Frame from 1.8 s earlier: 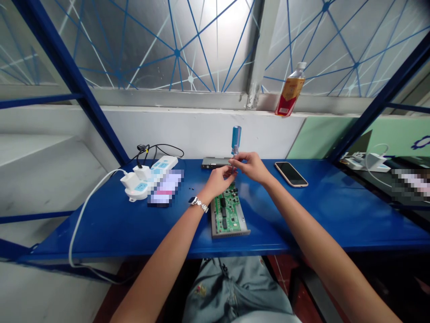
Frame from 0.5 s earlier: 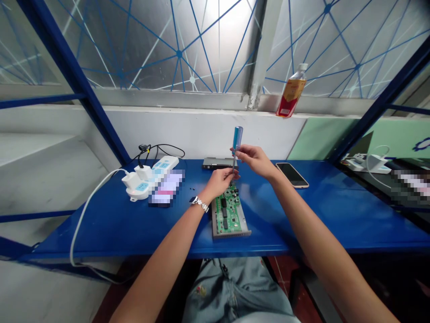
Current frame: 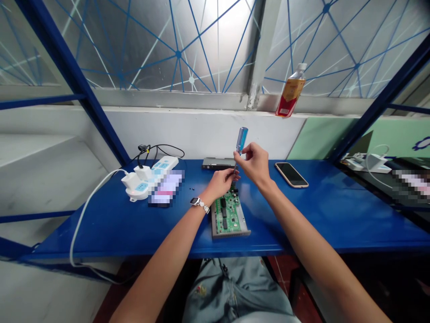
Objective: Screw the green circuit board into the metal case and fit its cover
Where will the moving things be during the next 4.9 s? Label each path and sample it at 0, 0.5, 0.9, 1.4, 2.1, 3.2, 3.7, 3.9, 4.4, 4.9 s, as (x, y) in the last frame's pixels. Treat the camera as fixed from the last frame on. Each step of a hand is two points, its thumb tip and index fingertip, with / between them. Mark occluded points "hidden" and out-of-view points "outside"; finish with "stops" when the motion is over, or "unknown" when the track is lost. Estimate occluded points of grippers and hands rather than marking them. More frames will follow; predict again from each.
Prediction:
blue-handled screwdriver: (240, 149) (238, 150) (240, 149) (245, 146) (246, 161) (251, 162) (255, 161) (257, 161) (257, 157) (261, 156)
left hand: (236, 175)/(240, 175) (234, 175)/(240, 176) (233, 177)/(239, 176) (222, 183)/(224, 180) (197, 161)/(201, 160) (212, 179)/(211, 173) (213, 178)/(213, 178) (212, 179)/(214, 179) (217, 181)/(218, 182) (219, 181)/(219, 182)
right hand: (236, 153)/(243, 156) (232, 154)/(239, 161) (234, 151)/(237, 159) (242, 146)/(242, 149) (241, 159)/(244, 160) (249, 160)/(249, 160) (253, 160)/(254, 159) (253, 158)/(255, 159) (254, 151)/(254, 156) (257, 149)/(257, 153)

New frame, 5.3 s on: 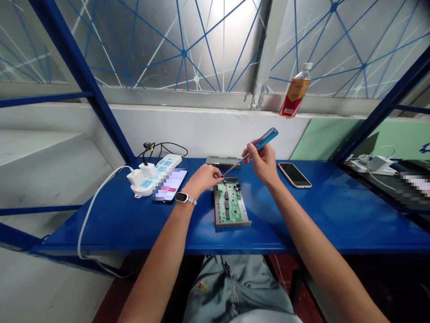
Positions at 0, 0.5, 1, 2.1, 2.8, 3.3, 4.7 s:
blue-handled screwdriver: (255, 148) (229, 137) (221, 145) stops
left hand: (222, 180)/(222, 182) (224, 174)/(224, 174) (220, 175)/(221, 176) (225, 172)/(223, 173) stops
right hand: (249, 144)/(250, 147) (220, 136)/(227, 138) (211, 146)/(218, 148) (218, 162)/(215, 160) (217, 159)/(222, 161) (219, 158)/(221, 160) (216, 155)/(223, 160)

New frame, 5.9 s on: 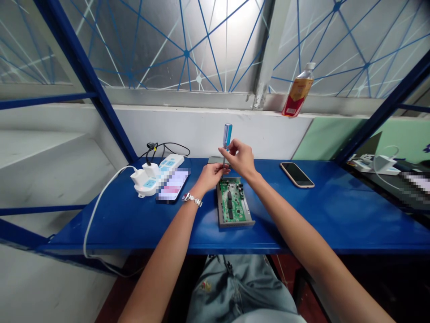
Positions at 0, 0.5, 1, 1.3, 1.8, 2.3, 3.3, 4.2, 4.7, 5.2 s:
blue-handled screwdriver: (226, 147) (226, 146) (229, 140) (251, 130) (293, 184) (274, 185) (264, 177) stops
metal case with green circuit board: (234, 203) (234, 203) (234, 203) (234, 203) (234, 202) (236, 202) (227, 192) (217, 179) (216, 182) (224, 181)
grey metal cover: (216, 161) (216, 161) (216, 161) (216, 161) (216, 161) (216, 161) (227, 156) (243, 173) (236, 178) (231, 180)
left hand: (228, 169)/(230, 169) (227, 171)/(229, 171) (221, 183)/(220, 174) (221, 179)/(221, 175) (216, 215)/(222, 211) (227, 194)/(221, 198) (216, 179)/(213, 177) (211, 167)/(205, 162) (212, 166)/(208, 162) (211, 167)/(209, 162)
right hand: (220, 149)/(230, 153) (220, 149)/(230, 154) (222, 151)/(230, 151) (244, 138)/(247, 143) (282, 179)/(279, 183) (258, 185)/(260, 173) (233, 167)/(235, 163) (247, 171)/(240, 175) (242, 175)/(239, 183) (238, 179)/(238, 185)

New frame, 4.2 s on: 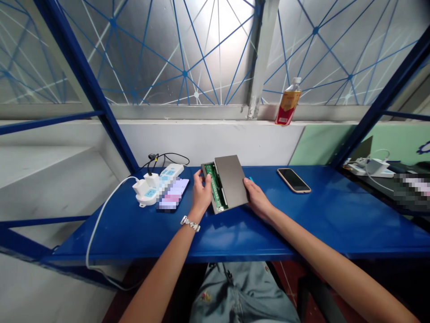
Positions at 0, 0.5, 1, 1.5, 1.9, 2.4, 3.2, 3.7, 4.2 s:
metal case with green circuit board: (215, 187) (215, 190) (222, 189) (234, 183) (233, 185) (227, 192) (226, 186) (223, 188) (224, 189)
grey metal cover: (232, 181) (225, 188) (222, 189) (236, 184) (235, 187) (228, 192) (221, 183) (219, 196) (220, 198)
left hand: (209, 175)/(203, 171) (210, 175)/(206, 170) (209, 176)/(207, 171) (196, 193)/(196, 192) (195, 194)/(198, 196) (208, 183)/(211, 183) (209, 177)/(209, 175) (208, 176)/(207, 176) (215, 179)/(215, 179)
right hand: (243, 178)/(237, 182) (239, 183)/(236, 190) (235, 186)/(235, 192) (244, 179)/(242, 185) (241, 180)/(241, 187) (233, 186)/(235, 191) (239, 188)/(240, 175) (237, 199)/(229, 192) (239, 200)/(229, 195)

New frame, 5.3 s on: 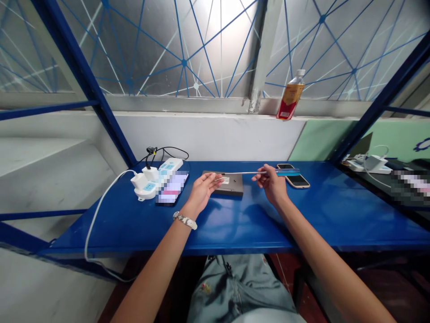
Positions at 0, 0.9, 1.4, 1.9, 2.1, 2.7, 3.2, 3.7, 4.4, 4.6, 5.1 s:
blue-handled screwdriver: (269, 173) (267, 173) (255, 150) (236, 154) stops
left hand: (216, 173)/(216, 175) (221, 175)/(220, 177) (232, 187)/(233, 188) (230, 188)/(233, 189) (230, 188)/(232, 189) (235, 185)/(235, 186) (236, 185)/(236, 185) (238, 183)/(233, 183) (239, 183)/(230, 182) (240, 182)/(232, 182) (237, 184)/(237, 182)
right hand: (264, 164)/(261, 171) (263, 163)/(258, 171) (244, 160)/(240, 167) (231, 164)/(233, 174) (230, 164)/(233, 174) (229, 166)/(232, 173) (231, 173)/(230, 172) (229, 172)/(231, 172) (230, 170)/(236, 175) (229, 170)/(237, 175) (232, 169)/(231, 171)

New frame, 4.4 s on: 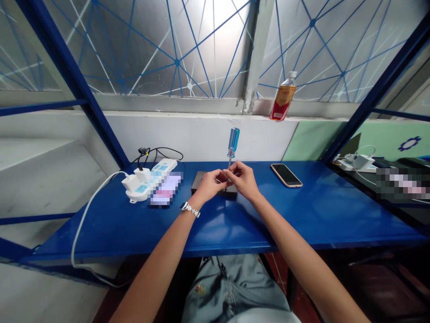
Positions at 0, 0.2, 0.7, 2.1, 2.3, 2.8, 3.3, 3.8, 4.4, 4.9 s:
blue-handled screwdriver: (231, 153) (230, 154) (230, 153) (231, 154) (232, 155) (241, 172) (233, 175) (240, 150) (234, 151) (231, 150)
metal case with green circuit board: (215, 184) (215, 184) (215, 184) (215, 184) (216, 185) (215, 200) (221, 205) stops
left hand: (233, 183)/(225, 183) (234, 183)/(226, 182) (231, 184)/(231, 182) (228, 200)/(225, 176) (227, 196)/(222, 175) (223, 186)/(204, 179) (226, 183)/(226, 181) (220, 178)/(222, 177) (229, 181)/(230, 180) (229, 180)/(232, 179)
right hand: (224, 171)/(230, 175) (223, 171)/(231, 175) (226, 169)/(226, 172) (228, 157)/(227, 159) (226, 160)/(227, 154) (233, 162)/(234, 168) (229, 164)/(229, 172) (234, 148)/(236, 149) (228, 154)/(228, 151) (225, 158)/(227, 152)

